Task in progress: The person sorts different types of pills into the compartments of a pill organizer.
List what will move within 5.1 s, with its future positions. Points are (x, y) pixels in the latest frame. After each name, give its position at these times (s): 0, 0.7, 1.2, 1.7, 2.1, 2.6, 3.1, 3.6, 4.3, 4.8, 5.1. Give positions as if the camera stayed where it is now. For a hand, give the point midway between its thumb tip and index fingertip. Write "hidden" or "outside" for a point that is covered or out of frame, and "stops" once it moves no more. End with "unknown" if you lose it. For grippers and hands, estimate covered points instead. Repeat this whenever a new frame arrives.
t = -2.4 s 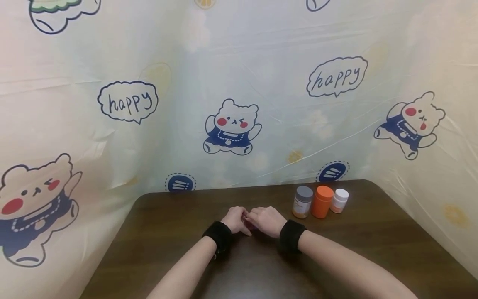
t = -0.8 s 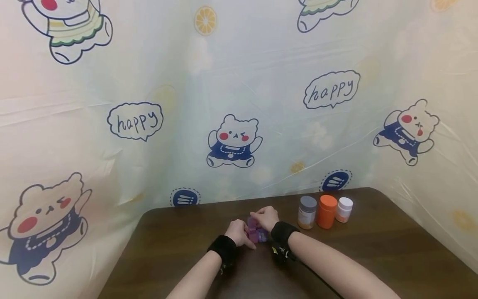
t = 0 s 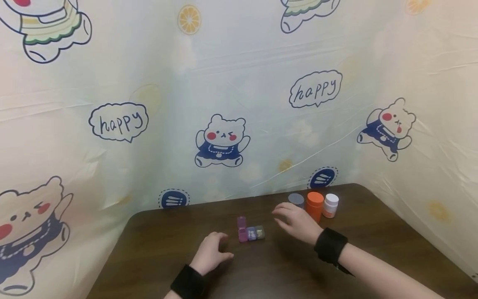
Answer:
small white pill bottle: (330, 206) (330, 206) (330, 206) (331, 206) (328, 200) (280, 239) (260, 271) stops
white bottle cap: (332, 199) (332, 199) (332, 198) (333, 198) (329, 192) (282, 229) (261, 262) stops
left hand: (229, 248) (223, 252) (223, 255) (222, 255) (223, 256) (228, 257) (250, 268) (261, 276) (262, 282) stops
right hand: (273, 219) (328, 200) (334, 200) (333, 199) (329, 193) (280, 232) (258, 266) (254, 266) (253, 269) (252, 266) (248, 260)

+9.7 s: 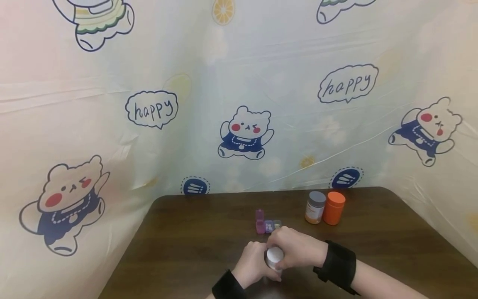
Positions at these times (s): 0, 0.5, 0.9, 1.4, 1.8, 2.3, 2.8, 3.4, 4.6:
small white pill bottle: (274, 266) (275, 262) (275, 263) (276, 260) (276, 260) (275, 265) (274, 264) (274, 266) (274, 215)
white bottle cap: (275, 255) (288, 238) (325, 233) (326, 247) (326, 250) (327, 254) (327, 254) (327, 254) hidden
left hand: (278, 272) (277, 273) (277, 272) (279, 270) (278, 269) (265, 261) (250, 224) (257, 225) (257, 226)
right hand: (270, 263) (282, 244) (317, 234) (323, 250) (323, 253) (283, 258) (270, 263) (270, 266) (271, 219)

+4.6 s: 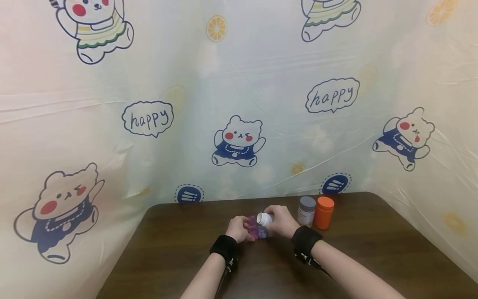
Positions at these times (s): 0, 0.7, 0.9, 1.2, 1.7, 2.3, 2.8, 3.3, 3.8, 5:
small white pill bottle: (267, 220) (262, 224) (261, 224) (261, 225) (259, 225) stops
right hand: (264, 224) (261, 227) (260, 227) (260, 227) (258, 226) (257, 226) (254, 224) stops

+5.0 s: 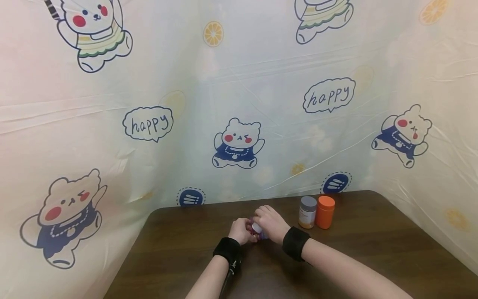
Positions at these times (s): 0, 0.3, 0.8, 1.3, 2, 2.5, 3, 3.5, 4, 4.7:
small white pill bottle: (258, 227) (258, 225) (258, 225) (257, 226) (258, 226) (260, 225) (268, 219) (267, 243) (271, 272) (272, 274)
left hand: (254, 233) (253, 234) (253, 233) (254, 233) (253, 233) (253, 233) (254, 234) (254, 233) (254, 234) (243, 241)
right hand: (255, 226) (256, 225) (255, 224) (255, 226) (254, 226) (258, 226) (264, 221) (263, 240) (266, 272) (286, 265)

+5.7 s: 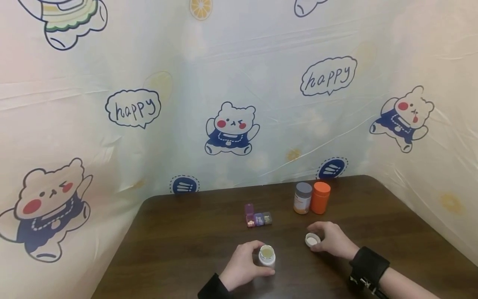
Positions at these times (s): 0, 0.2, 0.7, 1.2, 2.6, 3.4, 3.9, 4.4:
white bottle cap: (312, 240) (306, 235) (283, 238) (269, 248) stops
right hand: (309, 242) (303, 236) (281, 241) (264, 254) (262, 259) (262, 258) (258, 251) (268, 252)

